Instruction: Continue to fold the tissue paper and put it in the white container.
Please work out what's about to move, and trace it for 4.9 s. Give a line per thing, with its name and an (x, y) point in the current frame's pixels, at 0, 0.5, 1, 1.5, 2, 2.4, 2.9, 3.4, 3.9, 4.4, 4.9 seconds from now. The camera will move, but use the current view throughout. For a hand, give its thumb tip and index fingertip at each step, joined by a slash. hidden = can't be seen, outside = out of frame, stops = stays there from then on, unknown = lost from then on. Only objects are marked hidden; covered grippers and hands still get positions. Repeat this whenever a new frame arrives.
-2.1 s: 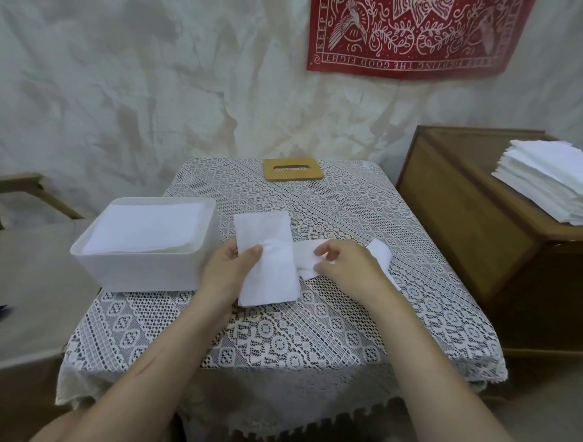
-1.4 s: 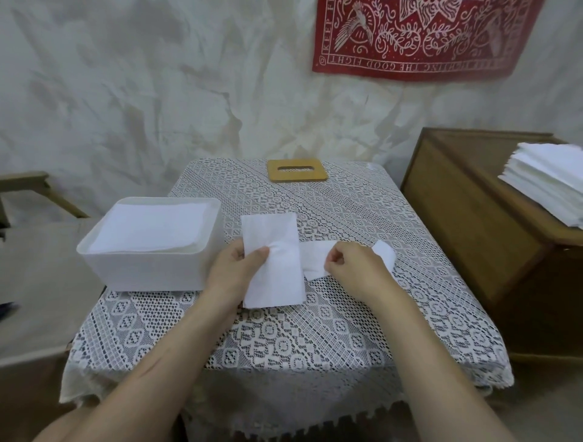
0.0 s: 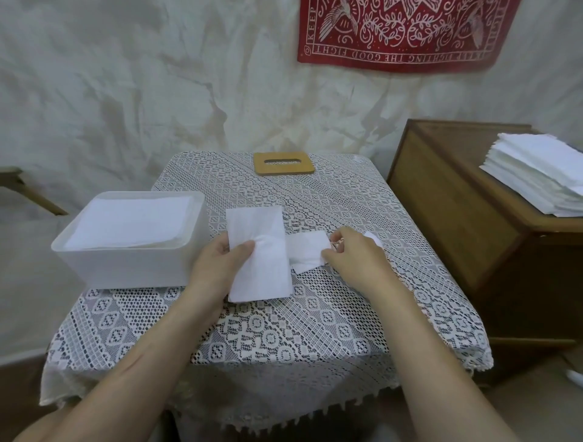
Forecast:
stack of folded white tissues: (259, 254) (258, 254) (267, 255) (263, 255) (270, 249) (268, 255) (270, 253) (272, 257) (276, 258) (278, 257) (270, 254)
white tissue sheet: (308, 248) (306, 236) (317, 249) (305, 237) (309, 226) (329, 255) (337, 218) (295, 251) (282, 252) hidden hidden
left hand: (252, 240)/(253, 235) (251, 240)/(251, 233) (260, 241)/(263, 235) (257, 242)/(259, 235) (263, 235)/(266, 229) (261, 241)/(264, 237) (258, 236)/(266, 234) (257, 236)/(269, 235) (252, 226)/(270, 229) (264, 239)/(270, 235) (261, 239)/(266, 232)
right hand: (327, 248)/(330, 239) (323, 220)/(325, 223) (340, 253)/(335, 246) (318, 233)/(326, 247) (314, 227)/(304, 219) (338, 246)/(332, 250) (351, 207)/(342, 207) (314, 235)/(309, 240) (299, 237)/(293, 240) (294, 238)/(291, 242) (286, 240)/(288, 246)

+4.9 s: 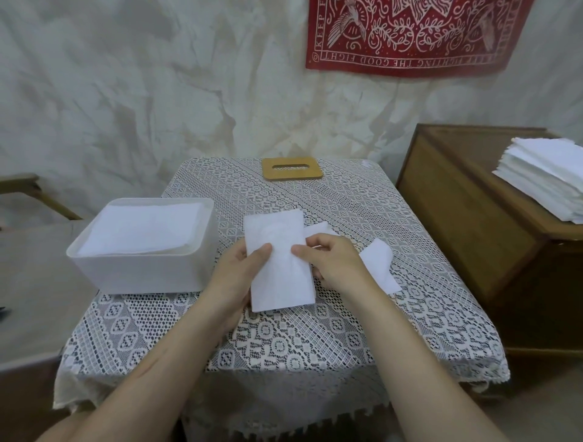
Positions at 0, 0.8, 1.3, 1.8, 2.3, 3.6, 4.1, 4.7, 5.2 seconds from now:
stack of folded white tissues: (279, 261) (264, 260) (275, 262) (273, 262) (273, 263) (282, 264) stops
white tissue sheet: (318, 232) (306, 232) (334, 260) (336, 261) (331, 265) (313, 256) (291, 260) hidden hidden
left hand: (270, 246)/(275, 238) (254, 246)/(257, 238) (267, 249)/(268, 241) (263, 243)/(267, 240) (263, 245)/(266, 238) (262, 239)/(273, 239) (265, 238)/(278, 238) (282, 253)/(281, 238) (282, 254)/(280, 237)
right hand: (295, 246)/(297, 252) (315, 230)/(323, 241) (341, 240)/(345, 250) (331, 241)/(351, 258) (340, 260)/(333, 261) (324, 240)/(320, 246) (302, 244)/(303, 251) (304, 239)/(311, 246) (300, 249)/(305, 260)

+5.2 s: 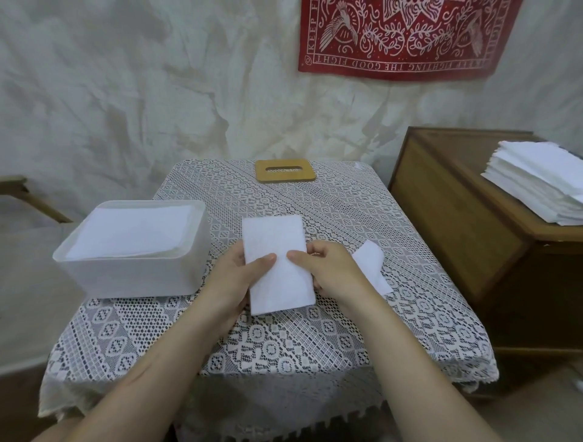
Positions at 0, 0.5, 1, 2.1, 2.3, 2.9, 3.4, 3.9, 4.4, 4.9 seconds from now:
stack of folded white tissues: (278, 264) (284, 267) (283, 261) (272, 258) (266, 254) (263, 256) (264, 256) (273, 255) (280, 262) (285, 265)
white tissue sheet: (372, 266) (372, 266) (372, 266) (352, 262) (335, 259) (323, 283) (324, 275) (310, 254) (302, 260) (286, 265)
left hand: (274, 256)/(272, 240) (280, 261)/(279, 244) (279, 260)/(279, 246) (265, 254)/(269, 248) (259, 250)/(262, 244) (257, 250)/(260, 242) (257, 250)/(260, 242) (263, 249)/(271, 239) (265, 243)/(280, 241) (276, 255)/(281, 244)
right hand: (292, 252)/(297, 262) (298, 246)/(300, 246) (300, 252)/(301, 259) (350, 230)/(352, 238) (341, 219)/(341, 230) (324, 251)/(329, 247) (323, 245)/(322, 243) (318, 228)/(319, 219) (314, 236)/(311, 240) (303, 239)/(308, 235)

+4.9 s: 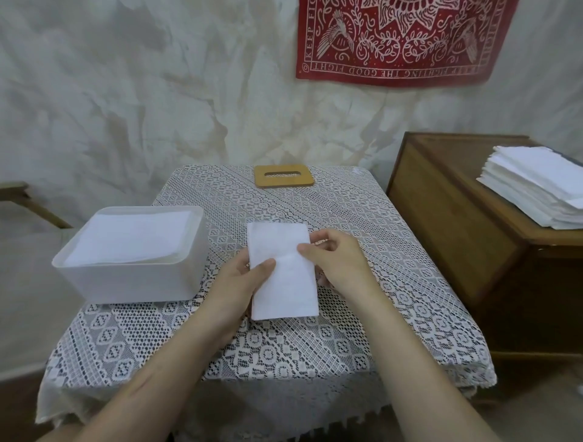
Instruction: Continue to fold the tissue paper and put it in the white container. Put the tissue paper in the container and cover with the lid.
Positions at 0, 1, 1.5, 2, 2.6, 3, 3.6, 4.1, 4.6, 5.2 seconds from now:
stack of folded white tissues: (282, 270) (289, 260) (283, 260) (289, 254) (202, 203) (136, 223) (142, 236) (143, 237) (253, 221) (272, 217)
white plastic container: (133, 255) (133, 255) (133, 255) (133, 255) (133, 255) (133, 255) (133, 255) (139, 255) (252, 238) (269, 234)
left hand: (273, 260)/(279, 249) (267, 247)/(265, 237) (267, 253)/(264, 238) (264, 249)/(264, 237) (142, 195)/(158, 189) (77, 216)/(71, 196) (89, 232)/(89, 208) (88, 238)/(106, 229) (237, 245)/(216, 214) (261, 239)/(238, 211)
right hand: (300, 244)/(305, 240) (317, 257)/(315, 251) (311, 258)/(305, 254) (320, 250)/(315, 247) (246, 202)/(240, 190) (176, 218)/(172, 210) (173, 233)/(173, 227) (148, 274)/(178, 225) (273, 254)/(291, 214) (294, 244)/(311, 209)

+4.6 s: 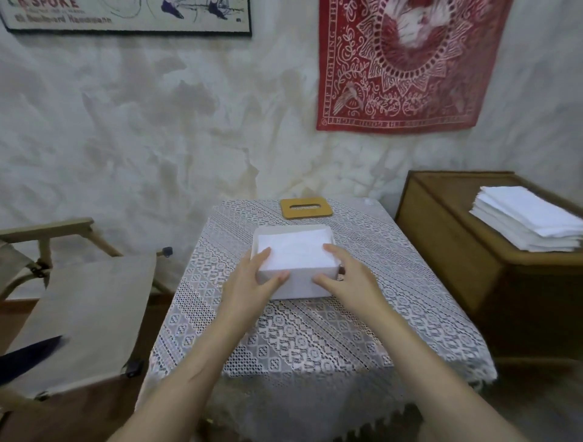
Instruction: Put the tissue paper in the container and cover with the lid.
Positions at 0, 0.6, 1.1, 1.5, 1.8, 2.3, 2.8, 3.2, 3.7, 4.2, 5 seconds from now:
stack of folded white tissues: (296, 250) (309, 246) stops
small bunch of folded white tissues: hidden hidden hidden hidden (535, 200) (533, 201) (525, 199) (479, 218) (377, 312) (315, 305) (312, 306)
left hand: (288, 268)/(267, 245) (304, 263)/(282, 241) (396, 228)/(382, 211) (505, 217)/(492, 202) (514, 222)/(511, 211) (503, 223)/(507, 209) (511, 215)/(512, 209) (463, 227)/(469, 227) (363, 301)/(369, 300) (293, 303)/(292, 295) (288, 299)/(290, 288)
right hand: (314, 275)/(325, 244) (329, 267)/(339, 239) (426, 231)/(427, 210) (531, 212)/(530, 200) (538, 216)/(545, 209) (551, 206)/(542, 210) (556, 203)/(545, 195) (489, 239)/(477, 231) (393, 291)/(385, 278) (335, 290)/(329, 289) (340, 304)/(335, 307)

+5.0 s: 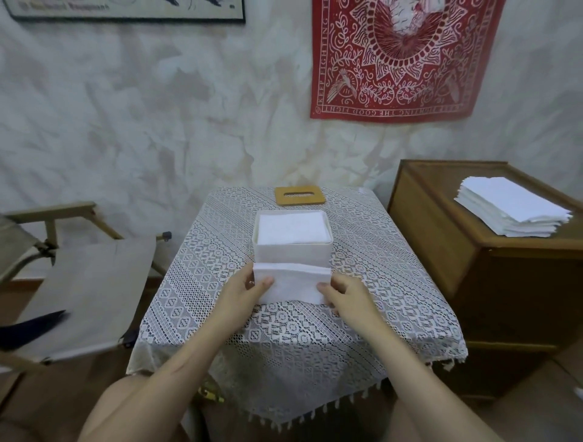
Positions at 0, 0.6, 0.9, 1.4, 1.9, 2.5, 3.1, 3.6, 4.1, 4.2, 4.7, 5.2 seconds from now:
small bunch of folded white tissues: (292, 283) (295, 222) (292, 226) stops
slotted wooden lid: (299, 195) (299, 195) (299, 195) (299, 195) (299, 195) (298, 195) (298, 197) (293, 175) (289, 203) (289, 210) (290, 225) (291, 226)
left hand: (270, 277)/(273, 267) (265, 213)/(265, 217) (264, 218)/(259, 211) (275, 229)/(278, 219) (268, 193)/(270, 188) (280, 200)/(279, 193) (286, 202)/(283, 196) (277, 182)/(274, 176) (263, 216)/(259, 204) (263, 224)/(259, 212) (264, 239)/(260, 225) (266, 239)/(262, 226)
right hand: (320, 283)/(315, 285) (323, 218)/(328, 232) (322, 226)/(328, 232) (309, 230)/(314, 219) (314, 196)/(314, 193) (312, 198)/(313, 191) (312, 201)/(314, 194) (307, 180)/(310, 174) (310, 212)/(313, 199) (310, 221)/(314, 208) (310, 237)/(315, 225) (313, 237)/(317, 224)

